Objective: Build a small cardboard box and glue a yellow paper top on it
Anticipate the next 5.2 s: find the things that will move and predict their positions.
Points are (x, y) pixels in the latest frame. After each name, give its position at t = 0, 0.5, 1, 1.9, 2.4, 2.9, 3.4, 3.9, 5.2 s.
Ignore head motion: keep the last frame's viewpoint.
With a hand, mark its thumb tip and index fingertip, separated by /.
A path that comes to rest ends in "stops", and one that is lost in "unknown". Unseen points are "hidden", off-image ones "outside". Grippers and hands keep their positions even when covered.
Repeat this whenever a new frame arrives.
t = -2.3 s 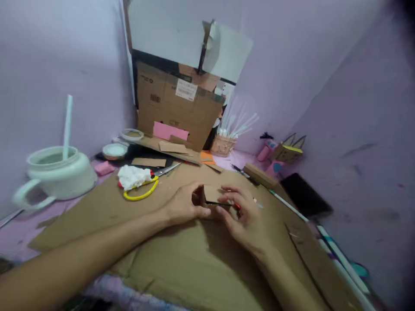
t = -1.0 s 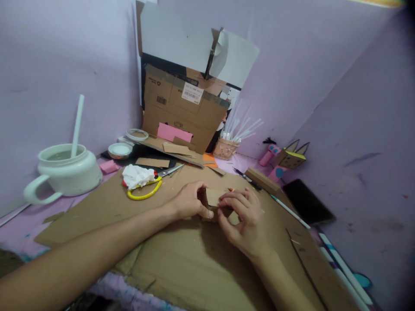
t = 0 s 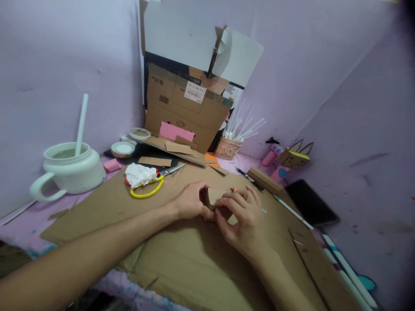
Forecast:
small cardboard box: (212, 200) (216, 204) (217, 204) (226, 207) (227, 205) (222, 205) (213, 206) stops
left hand: (215, 218)/(212, 197) (209, 210)/(218, 205) (203, 205)/(210, 203) (218, 219)/(229, 197) (223, 218)/(233, 192) (220, 221)/(218, 194) (219, 223)/(216, 188) (214, 214)/(216, 196) (213, 213)/(215, 202)
right hand: (220, 210)/(217, 207) (222, 210)/(220, 206) (215, 215)/(220, 193) (218, 216)/(223, 186) (218, 215)/(223, 190) (222, 223)/(230, 187) (222, 216)/(220, 209) (222, 216)/(220, 209) (218, 212)/(216, 209)

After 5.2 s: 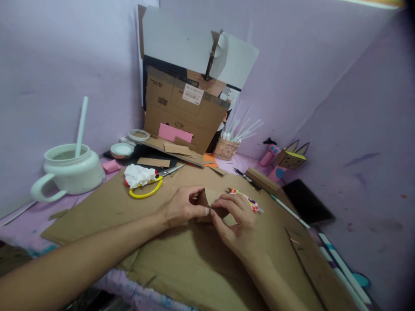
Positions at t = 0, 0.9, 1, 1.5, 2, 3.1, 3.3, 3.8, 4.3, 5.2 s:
small cardboard box: (208, 205) (205, 203) (206, 203) (213, 205) (214, 205) (217, 204) (215, 212) (205, 218) (205, 220) (216, 214)
left hand: (210, 212)/(212, 202) (200, 208)/(207, 189) (199, 208)/(205, 200) (199, 205)/(204, 204) (200, 206)/(204, 205) (199, 204)/(197, 205) (196, 177)/(201, 176) (202, 181)/(211, 182) (203, 184)/(211, 179) (209, 190)/(211, 181)
right hand: (215, 211)/(213, 208) (213, 208)/(206, 205) (213, 208)/(207, 205) (228, 212)/(227, 204) (227, 211)/(225, 207) (221, 221)/(221, 194) (224, 229)/(218, 198) (199, 229)/(204, 201) (206, 229)/(204, 203) (211, 227)/(216, 190)

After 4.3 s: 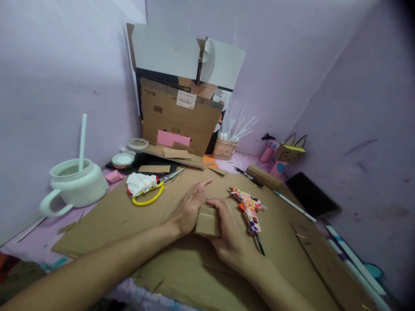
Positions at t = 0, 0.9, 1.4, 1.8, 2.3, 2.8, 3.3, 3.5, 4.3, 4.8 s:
small cardboard box: (207, 222) (217, 215) (215, 216) (214, 217) (214, 216) (204, 192) (206, 191) (204, 196) (213, 206) (222, 200)
left hand: (202, 186)/(211, 181) (208, 192)/(211, 183) (206, 220)/(220, 200) (206, 222)/(217, 202) (208, 226)/(218, 202) (199, 197)/(201, 177) (191, 201)/(206, 175) (195, 204)/(204, 181) (208, 193)/(213, 199) (201, 187)/(191, 196)
right hand: (209, 230)/(205, 205) (214, 228)/(216, 191) (220, 233)/(218, 205) (219, 231)/(216, 207) (220, 230)/(215, 205) (240, 199)/(246, 180) (248, 205)/(243, 190) (245, 205)/(238, 191) (223, 219)/(225, 183) (237, 197)/(230, 189)

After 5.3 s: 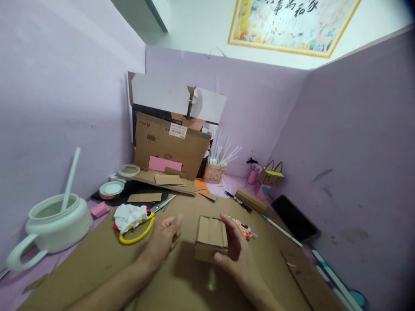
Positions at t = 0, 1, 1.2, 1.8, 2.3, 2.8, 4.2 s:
small cardboard box: (211, 239) (210, 259) (210, 260) (205, 240) (214, 252) (207, 251) (184, 213)
left hand: (186, 214)/(176, 233) (213, 289)/(213, 238) (213, 293)/(214, 240) (200, 237)/(206, 220) (204, 284)/(202, 217) (215, 278)/(221, 244) (184, 223)/(177, 194)
right hand: (216, 255)/(220, 217) (211, 289)/(218, 238) (211, 292)/(218, 241) (221, 277)/(227, 216) (216, 269)/(218, 235) (213, 279)/(213, 261) (232, 242)/(227, 229)

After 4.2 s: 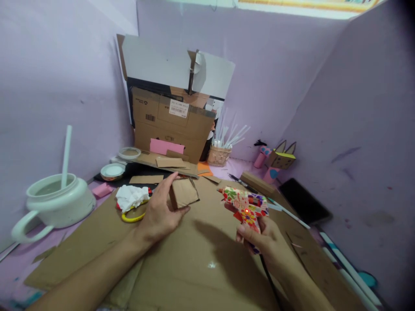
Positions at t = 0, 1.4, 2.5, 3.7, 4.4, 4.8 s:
small cardboard box: (184, 194) (186, 196) (201, 219) (207, 228) stops
colorful patterned glue gun: (245, 206) (230, 219) (244, 205) (236, 203) stops
left hand: (184, 204)/(176, 174) (185, 206)/(180, 176) (202, 236)/(200, 196) (209, 246)/(212, 214) (211, 242)/(215, 225) (210, 243)/(215, 226)
right hand: (235, 223)/(230, 210) (220, 236)/(222, 235) (239, 214)/(241, 216) (222, 245)/(216, 232) stops

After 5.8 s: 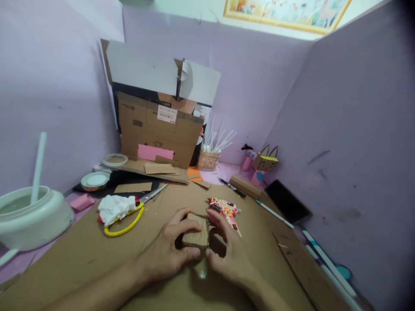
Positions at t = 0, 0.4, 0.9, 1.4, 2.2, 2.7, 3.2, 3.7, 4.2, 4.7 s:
small cardboard box: (196, 233) (196, 237) (197, 235) (202, 236) (205, 243) stops
left hand: (198, 251)/(203, 235) (194, 257)/(200, 237) (201, 260)/(202, 234) (211, 262)/(204, 218) (208, 269)/(205, 224) (207, 271)/(207, 226) (209, 270)/(207, 226) (207, 272)/(207, 228) stops
right hand: (210, 251)/(207, 213) (211, 258)/(217, 211) (207, 258)/(203, 217) (209, 255)/(206, 218) (212, 264)/(206, 224) (213, 265)/(206, 226) (214, 265)/(207, 228) (214, 269)/(206, 230) (214, 267)/(207, 229) (215, 265)/(207, 227)

